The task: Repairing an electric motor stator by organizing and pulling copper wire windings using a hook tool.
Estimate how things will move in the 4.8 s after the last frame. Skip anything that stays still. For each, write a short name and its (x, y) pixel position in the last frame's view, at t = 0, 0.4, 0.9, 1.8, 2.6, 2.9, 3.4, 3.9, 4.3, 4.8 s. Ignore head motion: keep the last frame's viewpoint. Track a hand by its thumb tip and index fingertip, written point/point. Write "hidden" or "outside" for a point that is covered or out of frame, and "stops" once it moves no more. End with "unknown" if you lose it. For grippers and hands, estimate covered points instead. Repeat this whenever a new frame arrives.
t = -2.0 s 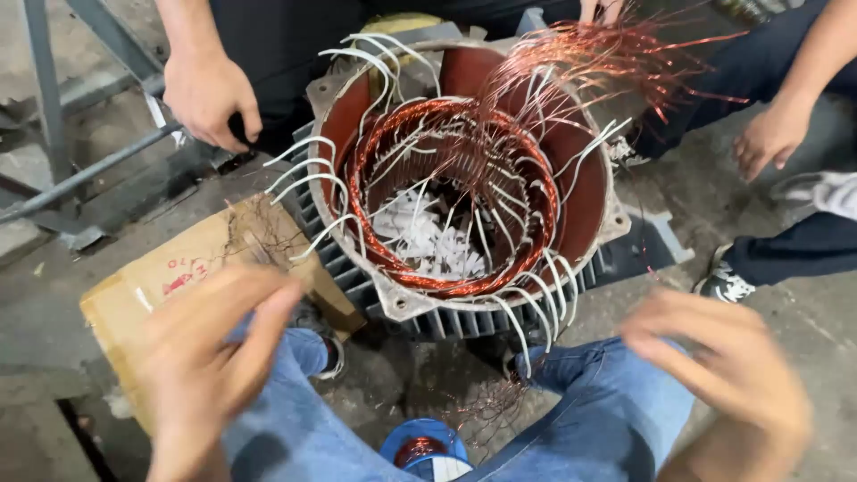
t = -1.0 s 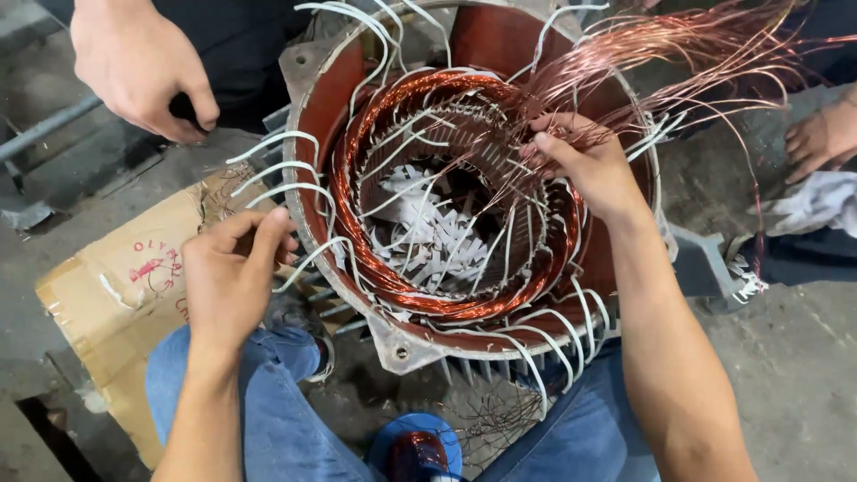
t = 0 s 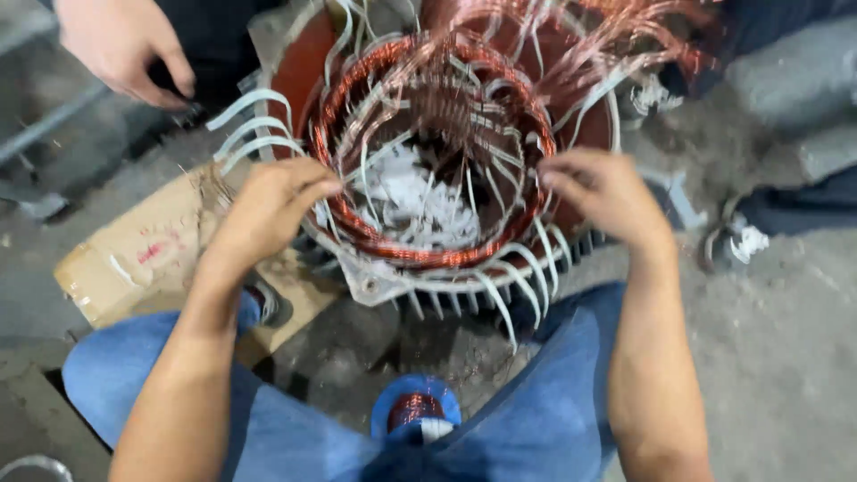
green-handled scissors: hidden hidden hidden hidden hidden hidden outside outside (421, 384) (501, 401)
left hand: (342, 182)/(344, 192) (283, 174)/(300, 186) (290, 188)/(290, 169) (386, 346)/(391, 349) (393, 386)/(385, 369) (310, 414)/(314, 396) outside unknown
right hand: (545, 180)/(539, 167) (591, 336)/(580, 322) (602, 298)/(594, 287) (578, 290)/(570, 295) (346, 220)/(342, 160) (316, 197)/(317, 181) (336, 229)/(334, 186) (377, 359)/(357, 339) (441, 442)/(428, 363) (518, 445)/(506, 382)

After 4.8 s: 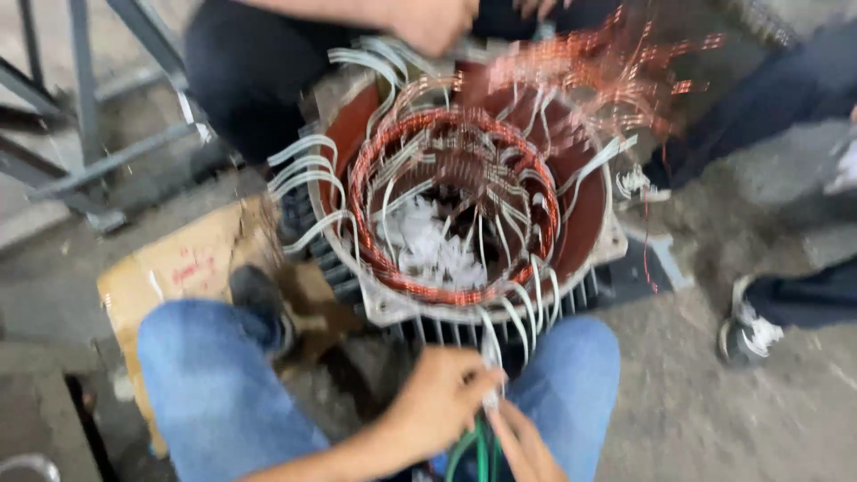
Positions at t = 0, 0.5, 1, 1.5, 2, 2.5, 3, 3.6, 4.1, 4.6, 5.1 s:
green-handled scissors: (486, 418) (510, 472) (478, 435) (478, 212) (435, 220) (428, 223) (415, 212) (402, 212) (399, 220) (408, 241) (409, 234)
bunch of copper wire strands: hidden (205, 78) (328, 326) (271, 284) (281, 390) (267, 342) (310, 359) (295, 391) (297, 382) stops
left hand: (502, 365)/(483, 397) (281, 227)/(278, 229) (321, 358)/(322, 331) (363, 235)/(377, 235) (385, 277)/(398, 277) (332, 253)/(337, 259) (384, 296)/(396, 288) (395, 296)/(404, 298) (390, 298)/(404, 297) (386, 295)/(402, 290) (392, 289)/(409, 283)
right hand: (500, 466)/(491, 398) outside/(535, 408) (452, 447)/(509, 364) (438, 217)/(431, 218) (399, 234)/(399, 246) (407, 243)/(409, 244) (399, 221)/(400, 227) (390, 223)/(386, 223) (383, 246)/(395, 244) (387, 259)/(398, 259) (387, 258)/(399, 261)

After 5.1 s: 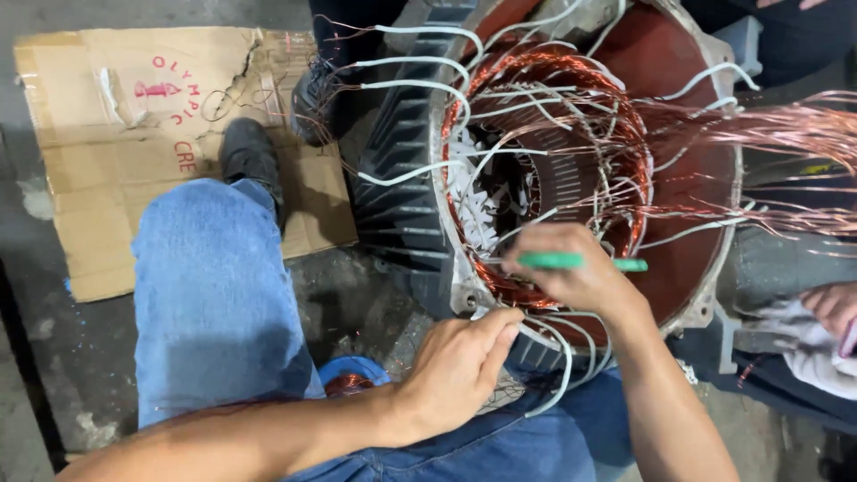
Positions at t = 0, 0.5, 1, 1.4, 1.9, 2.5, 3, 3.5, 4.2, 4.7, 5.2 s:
green-handled scissors: (552, 261) (564, 210) (530, 227) (525, 226) (574, 206) (570, 197) (561, 201) (563, 221) (556, 191) (542, 197) (595, 222)
bunch of copper wire strands: (362, 391) (322, 353) (381, 252) (388, 349) (373, 169) (301, 184) (319, 142) (330, 128) (338, 105) (327, 126) (283, 170)
left hand: (513, 327)/(526, 320) (512, 294)/(525, 289) (469, 175)/(466, 196) (489, 179)/(498, 195) (548, 92)/(556, 120) (551, 90)/(561, 116) (555, 87)/(567, 119) (542, 81)/(531, 112) (563, 103)/(541, 129) (553, 100)/(535, 131) (509, 124)/(479, 127)
right hand: (503, 272)/(511, 278) (516, 225)/(518, 211) (489, 228)/(492, 202) (490, 227)/(495, 212) (549, 156)/(550, 159) (546, 151)/(543, 156) (536, 156)/(536, 166) (549, 172)/(551, 165) (526, 157)/(523, 169) (518, 164)/(513, 175) (562, 182)/(568, 183)

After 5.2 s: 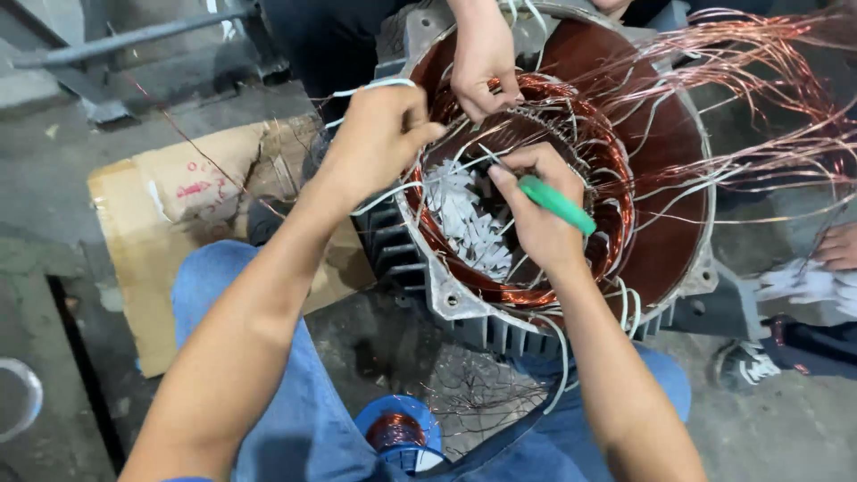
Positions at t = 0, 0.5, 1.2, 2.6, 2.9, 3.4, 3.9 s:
green-handled scissors: (536, 191) (668, 268) (563, 216) (505, 206) (494, 212) (527, 184) (489, 211)
bunch of copper wire strands: (261, 201) (310, 240) (323, 260) (375, 228) (356, 230) (325, 166) (293, 132)
left hand: (443, 126)/(417, 134) (444, 153)/(454, 184) (423, 210)/(443, 217) (453, 173)/(475, 184) (446, 175)/(467, 184) (437, 120)/(431, 141) (477, 121)/(446, 132)
right hand: (496, 163)/(502, 163) (597, 217)/(615, 206) (511, 198)/(512, 212) (468, 194)/(471, 207) (463, 199)/(466, 212) (503, 180)/(504, 177) (477, 181)/(475, 183)

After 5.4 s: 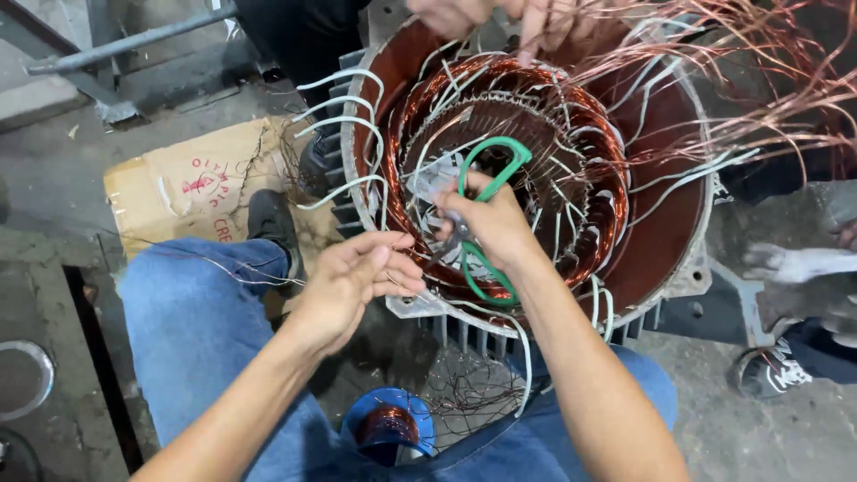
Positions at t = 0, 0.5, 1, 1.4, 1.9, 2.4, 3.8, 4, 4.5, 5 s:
green-handled scissors: (478, 224) (468, 209) (459, 226) (452, 221) (454, 219) (457, 221) (482, 203) (454, 181) (454, 173) (484, 197)
bunch of copper wire strands: (281, 280) (272, 271) (290, 287) (300, 286) (305, 292) (304, 286) (245, 91) (237, 123) (224, 118) (251, 212)
left hand: (382, 247)/(408, 238) (393, 254)/(423, 241) (380, 271)/(408, 254) (381, 272)/(407, 252) (380, 273)/(407, 254) (383, 271)/(412, 255) (401, 113)/(405, 124) (393, 103)/(393, 112) (390, 107)/(397, 108) (377, 172)/(386, 156)
right hand: (431, 200)/(439, 201) (430, 214)/(435, 219) (414, 243)/(430, 250) (413, 235)/(431, 246) (414, 232)/(440, 239) (415, 241)/(437, 245) (445, 170)/(443, 167) (436, 169)/(437, 157) (439, 161)/(438, 147) (444, 161)/(446, 162)

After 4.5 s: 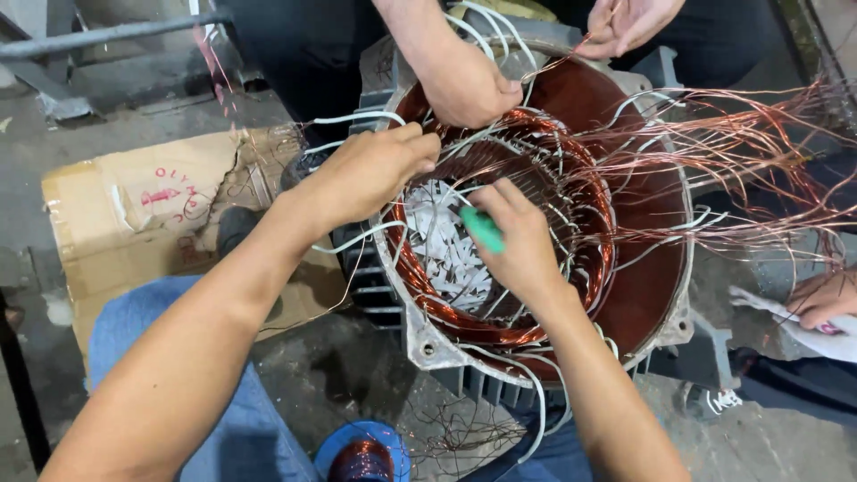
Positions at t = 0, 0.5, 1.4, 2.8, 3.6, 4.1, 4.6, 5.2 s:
green-handled scissors: (483, 228) (515, 254) (501, 256) (490, 274) (487, 266) (495, 262) (494, 254) (476, 248)
bunch of copper wire strands: (254, 161) (281, 264) (318, 326) (355, 298) (308, 276) (286, 243) (288, 244) (320, 210)
left hand: (431, 162)/(433, 162) (415, 227)/(422, 210) (406, 244)/(418, 239) (449, 186)/(469, 189) (458, 181)/(475, 187) (470, 174)/(477, 174) (456, 166)/(465, 172) (484, 163)/(494, 161)
right hand: (469, 214)/(470, 202) (477, 217)/(477, 217) (461, 260)/(463, 220) (462, 220)/(458, 230) (454, 227)/(462, 237) (507, 242)/(516, 239) (469, 252)/(509, 233) (508, 247)/(494, 202)

